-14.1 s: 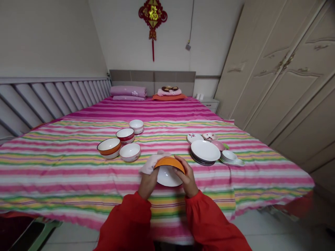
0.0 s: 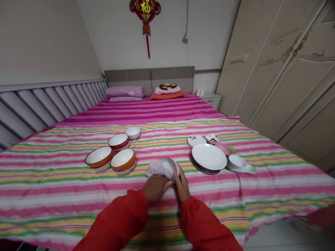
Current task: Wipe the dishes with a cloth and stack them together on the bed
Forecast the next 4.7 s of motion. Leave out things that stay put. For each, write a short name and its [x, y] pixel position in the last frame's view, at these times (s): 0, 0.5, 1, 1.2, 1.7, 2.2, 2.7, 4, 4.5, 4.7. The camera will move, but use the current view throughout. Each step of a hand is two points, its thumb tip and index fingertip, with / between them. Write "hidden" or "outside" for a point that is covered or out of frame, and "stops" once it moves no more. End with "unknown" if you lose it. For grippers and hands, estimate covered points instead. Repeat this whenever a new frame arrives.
pale pink cloth: [159, 169] [163, 165] [161, 166] [158, 171] [170, 179] [163, 172] [163, 169] [167, 189] [166, 193] [157, 193]
small white bowl with pink pattern: [170, 169] [171, 169] [170, 171] [167, 169] [167, 167] [167, 169] [167, 170] [176, 174] [174, 176] [170, 179]
left hand: [172, 181]/[174, 185] [171, 176]/[173, 173] [169, 174]/[170, 169] [172, 181]/[172, 183] [176, 182]/[182, 166] [167, 187]/[178, 176] [167, 183]/[177, 170] [164, 172]/[169, 168] [163, 171]/[169, 168] [156, 171]/[162, 168]
right hand: [175, 172]/[176, 162] [176, 170]/[175, 163] [175, 171]/[174, 163] [174, 171]/[174, 163] [177, 170]/[176, 162] [174, 171]/[174, 163] [175, 171]/[173, 163] [178, 170]/[175, 170] [177, 171]/[174, 173] [174, 172]/[171, 173]

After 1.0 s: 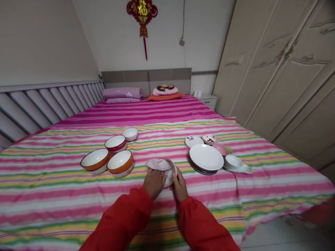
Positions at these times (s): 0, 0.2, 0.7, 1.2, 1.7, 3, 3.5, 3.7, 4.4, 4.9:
pale pink cloth: [160, 167] [156, 173] [168, 180] [162, 173] [161, 170] [165, 191] [164, 195] [155, 195] [166, 199] [154, 192]
small white bowl with pink pattern: [169, 172] [165, 171] [165, 169] [165, 171] [165, 171] [174, 176] [173, 178] [168, 180] [172, 175] [167, 182]
left hand: [167, 176]/[168, 171] [170, 183]/[170, 184] [174, 183]/[180, 167] [166, 189]/[177, 177] [166, 184]/[175, 172] [162, 174]/[168, 170] [161, 173]/[167, 170] [154, 173]/[160, 169] [158, 178]/[166, 173] [155, 171]/[158, 169]
right hand: [173, 172]/[172, 164] [173, 172]/[172, 164] [175, 171]/[174, 163] [172, 172]/[172, 164] [173, 172]/[172, 165] [176, 172]/[173, 171] [175, 172]/[172, 174] [172, 174]/[169, 174] [174, 172]/[172, 169] [172, 174]/[169, 172]

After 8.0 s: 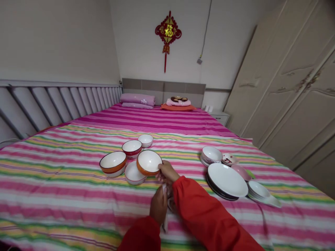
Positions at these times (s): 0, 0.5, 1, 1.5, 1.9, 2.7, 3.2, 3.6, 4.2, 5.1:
small orange bowl with white inside: [149, 163] [184, 180] [185, 187] [189, 185] [188, 183] [185, 187] [178, 190] [187, 187] [186, 188] [184, 189]
pale pink cloth: [167, 197] [164, 196] [182, 183] [186, 205] [182, 182] [178, 190] [167, 180] [173, 179] [180, 177] [177, 176]
left hand: [166, 190]/[168, 183] [156, 186]/[160, 184] [184, 170]/[185, 169] [184, 184]/[189, 186] [188, 181]/[184, 172] [184, 179]/[182, 175] [169, 189]/[170, 176] [181, 186]/[178, 178] [173, 188]/[181, 174] [174, 185]/[178, 174]
right hand: [156, 169]/[154, 166] [187, 189]/[187, 192] [185, 193]/[185, 192] [188, 187]/[188, 191] [186, 187]/[185, 185] [186, 186]/[184, 183] [183, 188]/[182, 188] [190, 185]/[183, 190] unknown

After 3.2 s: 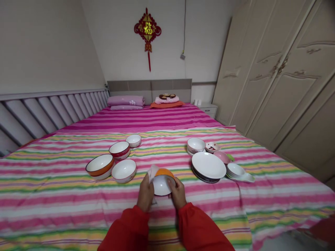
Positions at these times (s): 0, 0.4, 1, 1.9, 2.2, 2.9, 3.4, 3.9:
small orange bowl with white inside: [163, 182] [171, 178] [169, 179] stops
pale pink cloth: [152, 174] [158, 172] [163, 170] [162, 169] [156, 175] [157, 175] [160, 176] [160, 174]
left hand: [154, 182]/[155, 170] [165, 178]/[163, 171] [157, 180]/[164, 167] [158, 178]/[163, 167] [164, 176]/[162, 176] [163, 174]/[163, 171] [163, 192]/[168, 192] [167, 185]/[167, 179]
right hand: [167, 180]/[168, 180] [174, 175]/[169, 181] unknown

